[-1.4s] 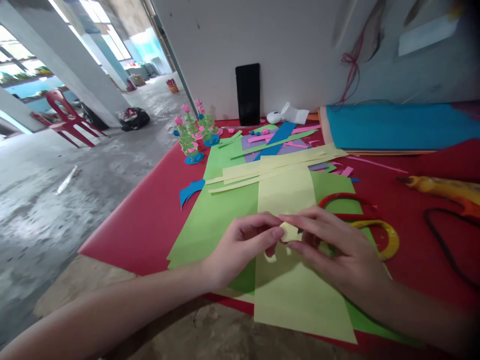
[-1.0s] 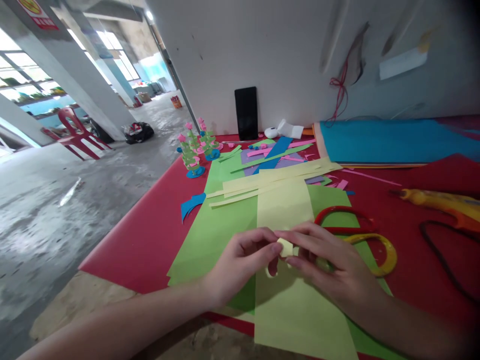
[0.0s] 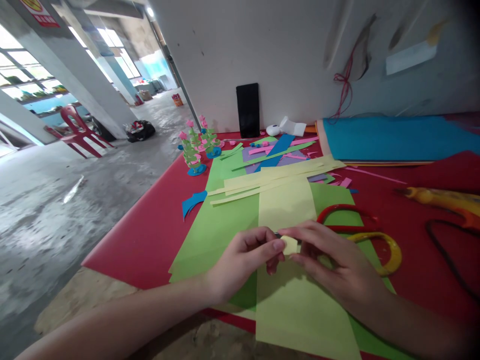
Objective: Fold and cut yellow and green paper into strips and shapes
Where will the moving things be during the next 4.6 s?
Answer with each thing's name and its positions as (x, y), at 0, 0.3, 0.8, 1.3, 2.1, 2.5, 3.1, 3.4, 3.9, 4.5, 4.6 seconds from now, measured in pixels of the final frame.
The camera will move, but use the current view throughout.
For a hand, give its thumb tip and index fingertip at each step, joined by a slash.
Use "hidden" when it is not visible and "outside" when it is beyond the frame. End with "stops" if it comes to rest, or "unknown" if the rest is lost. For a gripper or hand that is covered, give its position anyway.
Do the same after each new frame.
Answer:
small yellow folded paper star: (289, 245) (293, 242) (290, 245) (287, 245) (289, 243) (288, 242) (290, 244) (290, 244) (290, 250) (290, 256) (290, 256)
left hand: (285, 241)/(279, 259) (283, 239)/(280, 253) (285, 244)/(277, 260) (287, 245)/(272, 257) (286, 239)/(281, 253) (284, 239)/(282, 249) (285, 241)/(276, 256) (285, 240)/(274, 256) (285, 238)/(277, 260) (284, 241)/(278, 268) (280, 236)/(279, 267)
right hand: (293, 254)/(277, 235) (295, 251)/(284, 232) (293, 251)/(281, 235) (291, 252)/(277, 235) (292, 251)/(280, 235) (291, 249)/(277, 232) (291, 252)/(280, 235) (292, 252)/(282, 235) (289, 257)/(277, 242) (288, 250)/(304, 273) (289, 250)/(303, 273)

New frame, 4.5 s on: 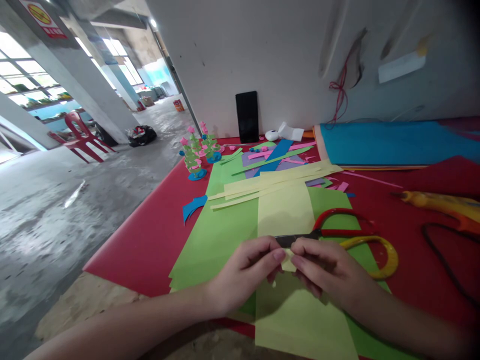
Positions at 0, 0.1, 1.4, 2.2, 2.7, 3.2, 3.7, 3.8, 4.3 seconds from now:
small yellow folded paper star: (288, 260) (288, 260) (287, 252) (290, 259) (292, 259) (296, 260) (296, 254) (296, 257) (300, 251)
left hand: (282, 245)/(277, 272) (278, 240)/(278, 271) (279, 242)/(277, 272) (288, 257)/(279, 278) (291, 259)/(281, 279) (294, 254)/(287, 280) (294, 250)/(284, 274) (294, 251)/(283, 275) (288, 251)/(287, 262)
right hand: (287, 254)/(302, 277) (287, 254)/(301, 277) (289, 260)/(280, 244) (297, 275)/(283, 246) (294, 268)/(288, 253) (298, 268)/(288, 248) (299, 264)/(290, 245) (299, 264)/(290, 246) (300, 260)/(294, 243)

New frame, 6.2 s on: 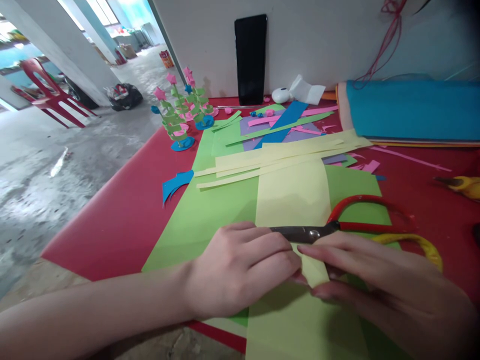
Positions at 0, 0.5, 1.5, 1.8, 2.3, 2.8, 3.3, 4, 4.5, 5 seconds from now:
small yellow folded paper star: (313, 270) (316, 273) (311, 253) (312, 255) (310, 260) (312, 269) (305, 268) (304, 262) (308, 267) (306, 263)
left hand: (304, 272)/(289, 269) (304, 272)/(288, 273) (305, 271)/(294, 264) (303, 267)/(294, 260) (304, 266)/(294, 260) (298, 268)/(289, 269) (287, 277)/(287, 277) (289, 267)/(287, 268) (293, 271)/(291, 272) (307, 276)/(289, 259)
right hand: (312, 279)/(302, 253) (315, 285)/(300, 259) (312, 263)/(304, 242) (316, 264)/(301, 242) (310, 266)/(297, 244) (311, 274)/(293, 256) (305, 276)/(317, 273) (329, 283)/(311, 266) (329, 288)/(320, 290) (324, 276)/(318, 272)

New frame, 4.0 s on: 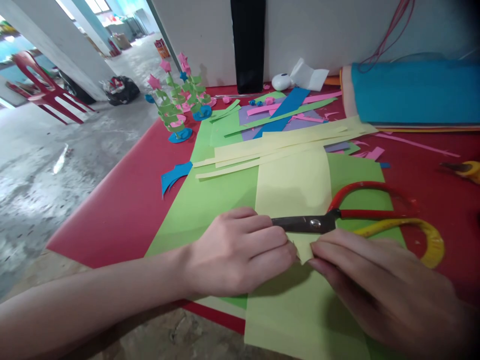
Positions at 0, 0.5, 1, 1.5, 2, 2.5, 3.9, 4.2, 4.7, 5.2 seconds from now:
small yellow folded paper star: (303, 249) (307, 254) (305, 250) (303, 240) (304, 247) (307, 257) (301, 248) (306, 255) (311, 242) (306, 245)
left hand: (288, 254)/(286, 255) (292, 258)/(290, 259) (306, 263)/(288, 246) (296, 251)/(289, 244) (291, 252)/(289, 249) (289, 262)/(293, 257) (289, 251)/(288, 250) (291, 260)/(291, 254) (303, 260)/(284, 250) (294, 251)/(284, 250)
right hand: (328, 269)/(310, 253) (327, 274)/(319, 276) (322, 262)/(316, 259) (317, 268)/(308, 257) (320, 261)/(313, 244) (331, 272)/(318, 270) (317, 259)/(309, 248) (322, 273)/(315, 269) (321, 260)/(318, 257) (315, 259)/(317, 256)

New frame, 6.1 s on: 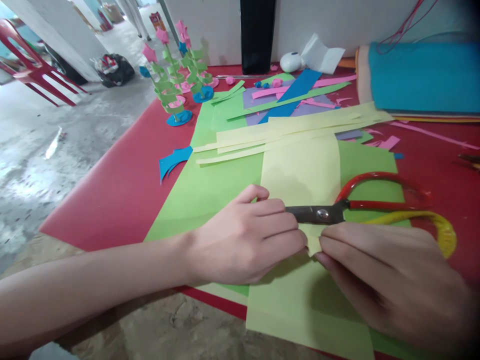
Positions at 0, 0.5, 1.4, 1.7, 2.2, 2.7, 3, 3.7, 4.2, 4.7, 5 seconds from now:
small yellow folded paper star: (313, 243) (319, 248) (317, 243) (316, 241) (323, 261) (321, 249) (314, 245) (314, 240) (296, 204) (198, 119) (200, 123)
left hand: (298, 243)/(295, 244) (295, 243)/(300, 248) (309, 247)/(295, 238) (297, 241)/(298, 240) (301, 251)/(307, 250) (312, 260)/(305, 247) (299, 246)/(299, 247) (310, 255)/(333, 226) (300, 219)/(289, 196) (203, 122)/(201, 116) (202, 125)/(199, 119)
right hand: (326, 258)/(320, 258) (336, 271)/(330, 261) (337, 258)/(323, 251) (332, 260)/(322, 256) (345, 269)/(331, 255) (336, 264)/(323, 255) (328, 257)/(318, 261) (333, 243)/(316, 237) (328, 231)/(308, 222) (324, 230)/(302, 224) (324, 231)/(303, 224)

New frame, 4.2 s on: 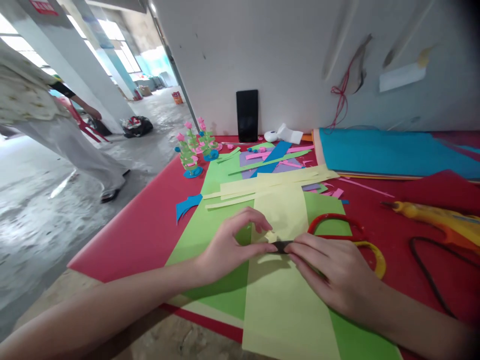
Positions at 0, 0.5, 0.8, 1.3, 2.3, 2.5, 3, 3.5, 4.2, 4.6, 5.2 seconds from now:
small yellow folded paper star: (271, 237) (209, 176) (210, 178) (206, 181) (206, 181) (206, 181) (206, 181) (206, 181) (206, 181) (206, 181) hidden
scissors with red and yellow handles: (307, 237) (307, 237) (307, 237) (307, 237) (306, 246) (309, 243) (320, 232) (316, 236) stops
large green paper sheet: (210, 225) (210, 225) (210, 225) (210, 225) (210, 225) (210, 225) (210, 225) (216, 227) (218, 242) (217, 242) hidden
left hand: (276, 248)/(269, 232) (212, 179)/(211, 173) (211, 180)/(209, 174) (217, 199)/(223, 202) (217, 316)/(247, 272) (210, 302)/(242, 277) (203, 302)/(252, 284) (198, 278)/(246, 278) (198, 209)/(193, 213) (204, 204)/(201, 209) unknown
right hand: (298, 258)/(285, 252) (296, 258)/(283, 254) (296, 258)/(283, 255) (294, 259)/(282, 256) (344, 254)/(323, 236) (358, 255)/(322, 236) (365, 249)/(338, 232) (358, 253)/(333, 236) stops

